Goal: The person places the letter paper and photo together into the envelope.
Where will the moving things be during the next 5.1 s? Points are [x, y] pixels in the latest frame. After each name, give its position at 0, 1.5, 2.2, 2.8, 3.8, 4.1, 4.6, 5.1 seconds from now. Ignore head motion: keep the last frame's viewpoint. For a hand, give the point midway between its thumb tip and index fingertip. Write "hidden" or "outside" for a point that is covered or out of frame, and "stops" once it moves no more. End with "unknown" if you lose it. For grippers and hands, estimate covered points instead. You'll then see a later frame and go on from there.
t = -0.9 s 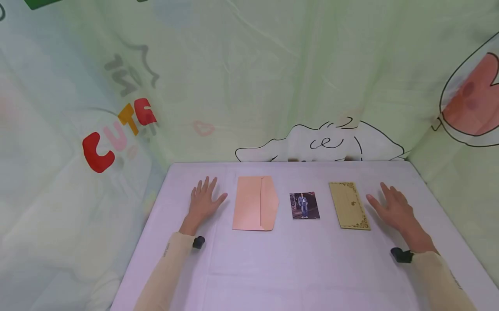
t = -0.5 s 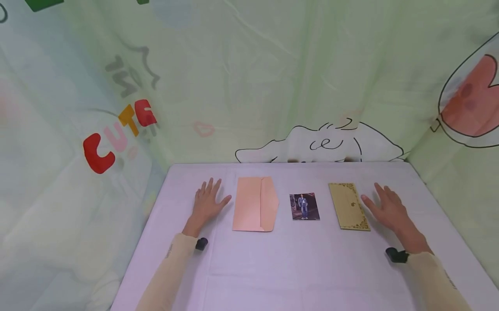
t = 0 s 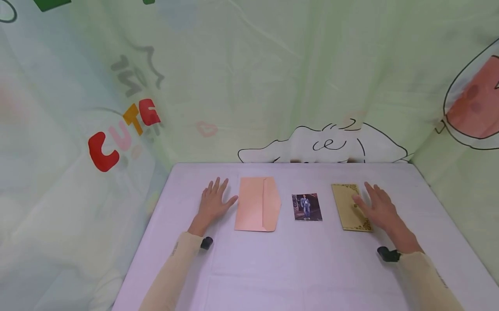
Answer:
left hand: [243, 188] [266, 192] [275, 196] [276, 198] [272, 208] stops
right hand: [372, 189] [327, 191] [293, 198] [285, 205] [287, 206] [300, 203] [326, 200] [326, 203]

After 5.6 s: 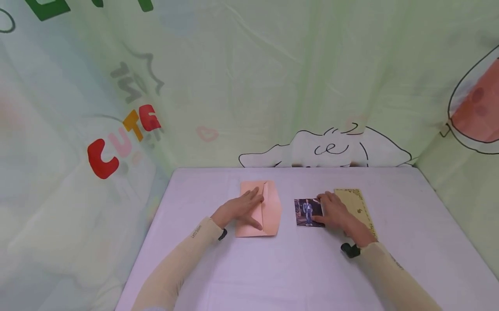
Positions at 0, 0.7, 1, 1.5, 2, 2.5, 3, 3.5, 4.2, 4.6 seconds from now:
small dark photo of a person: [310, 213] [312, 212] [311, 210] [303, 207] [293, 206] [287, 207] [280, 206] [275, 207] [268, 208] [266, 208]
right hand: [326, 207] [334, 202] [334, 200] [326, 197] [316, 196] [309, 195] [303, 195] [298, 196] [288, 197] [284, 198]

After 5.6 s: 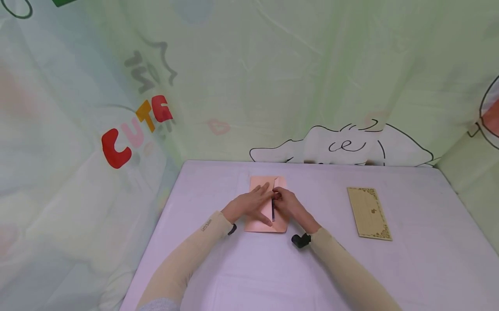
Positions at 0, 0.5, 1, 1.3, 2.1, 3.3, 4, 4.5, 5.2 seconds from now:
tan letter paper with ornate border: [369, 213] [369, 213] [369, 213] [369, 213] [369, 213] [369, 213] [369, 213] [359, 211] [345, 209]
right hand: [284, 196] [285, 196] [296, 197] [310, 199] [345, 202] [375, 203] [391, 200] [381, 198] [367, 196]

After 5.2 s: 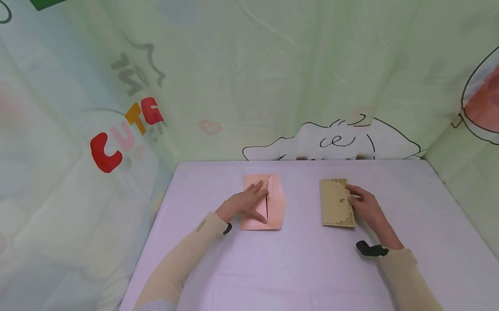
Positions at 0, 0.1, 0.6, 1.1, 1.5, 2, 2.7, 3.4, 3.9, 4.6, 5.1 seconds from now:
tan letter paper with ornate border: [338, 203] [336, 203] [325, 202] [314, 202] [305, 202] [297, 201] [284, 201] [277, 201] [273, 202] [268, 203] [268, 207]
right hand: [358, 190] [356, 190] [347, 190] [337, 190] [327, 190] [318, 188] [305, 189] [297, 189] [289, 192] [281, 192] [280, 191]

